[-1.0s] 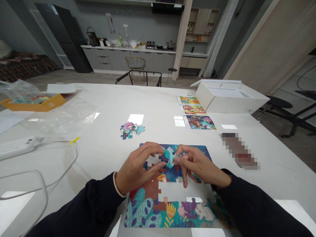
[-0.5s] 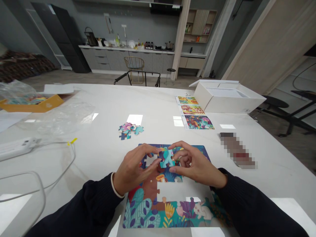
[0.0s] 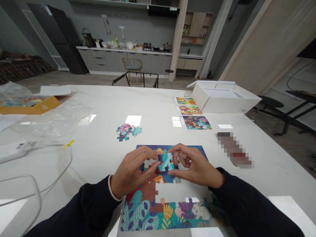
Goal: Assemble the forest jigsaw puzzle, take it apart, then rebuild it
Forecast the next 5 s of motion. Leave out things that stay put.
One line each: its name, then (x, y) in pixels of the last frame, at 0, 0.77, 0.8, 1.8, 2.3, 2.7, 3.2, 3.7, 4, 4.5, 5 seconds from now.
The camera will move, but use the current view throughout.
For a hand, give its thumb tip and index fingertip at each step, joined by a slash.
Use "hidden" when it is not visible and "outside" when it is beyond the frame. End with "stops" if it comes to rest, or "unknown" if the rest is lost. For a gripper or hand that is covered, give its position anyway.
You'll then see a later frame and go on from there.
teal and navy puzzle piece: (166, 162) (163, 159) (163, 159) (182, 176) (183, 176) stops
left hand: (157, 163)/(158, 162) (159, 166)/(161, 161) (159, 166)/(161, 162) (184, 186)/(185, 181) (185, 184)/(188, 180) (186, 183)/(188, 180) (183, 185)/(188, 180) (185, 186)/(183, 180) (185, 185)/(183, 178) (186, 182)/(188, 181) (186, 184)/(190, 181)
right hand: (168, 174)/(168, 154) (190, 149)/(193, 145) (193, 147)/(197, 146) (193, 168)/(198, 162) stops

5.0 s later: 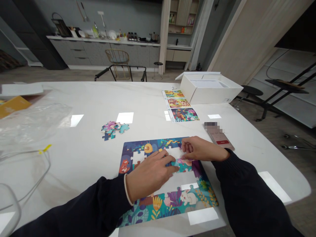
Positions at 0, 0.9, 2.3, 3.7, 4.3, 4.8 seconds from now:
pink and purple puzzle piece: (110, 126) (105, 127) (123, 128) (181, 152) stops
left hand: (174, 175)/(178, 171) (110, 131)/(106, 124) (120, 133)/(117, 124) (183, 159)/(185, 159) stops
right hand: (181, 159)/(185, 153) (174, 148)/(184, 148) (175, 143)/(181, 145) (182, 140)/(184, 141) stops

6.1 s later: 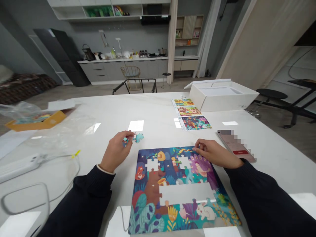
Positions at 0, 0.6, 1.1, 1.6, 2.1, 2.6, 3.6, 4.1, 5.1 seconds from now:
light blue puzzle piece: (139, 138) (139, 138) (137, 136) (168, 144) (184, 158) (183, 163) (183, 164) (182, 163) (185, 179)
left hand: (131, 138)/(134, 136) (137, 142)/(136, 135) (138, 141)/(135, 135) (165, 147)/(164, 147) (181, 167)/(182, 157) (177, 171)/(179, 163) (177, 173)/(180, 163) (176, 172)/(177, 164) (178, 189)/(183, 188)
right hand: (192, 148)/(197, 151) (190, 145)/(195, 149) (191, 144)/(195, 149) (186, 151)/(183, 150) (187, 159)/(190, 159) (187, 165)/(190, 164) (186, 163)/(187, 163) (185, 167)/(189, 169) (185, 167)/(185, 165)

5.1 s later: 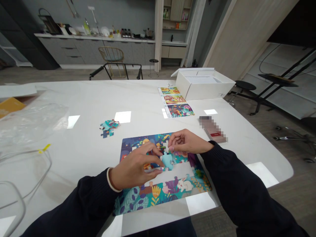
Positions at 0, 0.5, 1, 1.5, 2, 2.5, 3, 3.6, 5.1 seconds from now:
light blue puzzle piece: (168, 161) (165, 171) stops
left hand: (161, 170)/(165, 168) (159, 183)/(161, 174) (158, 185)/(159, 178) (160, 184)/(164, 176) (159, 183)/(164, 176) (162, 187)/(157, 173) (160, 185)/(155, 171) (161, 185)/(156, 170) (161, 188)/(159, 166)
right hand: (168, 150)/(169, 149) (168, 152)/(170, 150) (167, 151)/(169, 150) (166, 151)/(169, 150) (167, 151)/(168, 150) (166, 151)/(169, 150) (168, 159)/(168, 154) (170, 186)/(169, 171) (168, 184)/(169, 178)

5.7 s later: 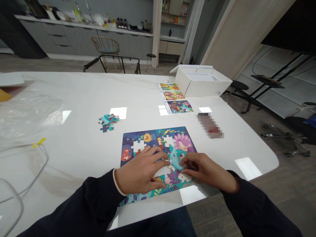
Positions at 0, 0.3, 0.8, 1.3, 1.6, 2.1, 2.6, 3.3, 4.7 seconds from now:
teal and pale blue puzzle piece: hidden hidden hidden hidden hidden hidden (103, 121) (154, 135) (163, 145)
left hand: (168, 189)/(171, 167) (167, 188)/(173, 169) (166, 190)/(175, 176) (167, 189)/(176, 172) (168, 186)/(175, 165) (113, 123)/(108, 115) (107, 124)/(100, 116) (153, 142)/(145, 134) (159, 157)/(162, 151)
right hand: (181, 172)/(182, 168) (180, 171)/(180, 168) (181, 170)/(181, 168) (181, 168)/(181, 168) (177, 165)/(178, 165) (171, 134)/(176, 137) (171, 135)/(175, 139) (167, 137)/(162, 136) (166, 146)/(167, 146)

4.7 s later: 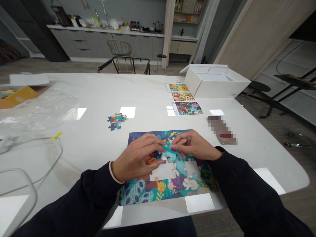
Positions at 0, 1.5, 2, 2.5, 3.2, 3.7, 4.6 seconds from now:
teal and pale blue puzzle piece: (168, 148) (168, 152) (170, 171) (170, 173) (192, 168) (198, 173) (192, 166)
left hand: (163, 160)/(167, 154) (162, 156)/(164, 151) (164, 174)/(171, 170) (164, 180)/(168, 178) (190, 176)/(195, 171) (192, 176)/(196, 174) (115, 130)/(112, 121)
right hand: (171, 150)/(172, 149) (176, 135)/(178, 142) (176, 139)/(178, 141) (175, 140)/(178, 143) (176, 139)/(178, 143) (176, 140)/(179, 143) (179, 130)/(181, 135)

